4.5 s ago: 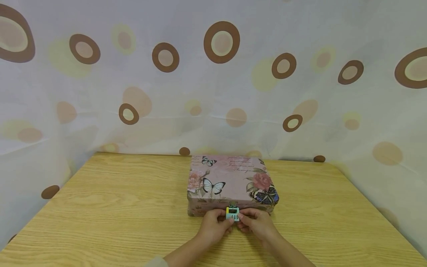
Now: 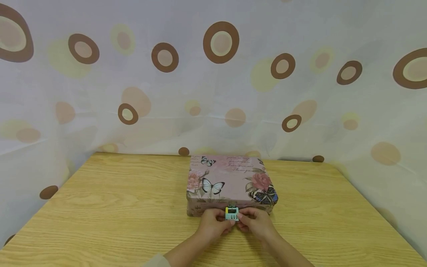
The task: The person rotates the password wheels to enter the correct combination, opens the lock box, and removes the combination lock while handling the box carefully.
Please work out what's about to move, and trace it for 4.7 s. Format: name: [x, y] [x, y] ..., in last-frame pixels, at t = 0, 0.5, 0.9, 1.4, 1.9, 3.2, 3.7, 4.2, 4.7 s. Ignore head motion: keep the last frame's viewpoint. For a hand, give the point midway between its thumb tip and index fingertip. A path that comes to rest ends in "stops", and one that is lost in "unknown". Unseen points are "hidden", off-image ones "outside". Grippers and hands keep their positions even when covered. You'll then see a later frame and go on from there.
left hand: [236, 218] [237, 215] [236, 216] [235, 217] [235, 217] [235, 214] [234, 209] stops

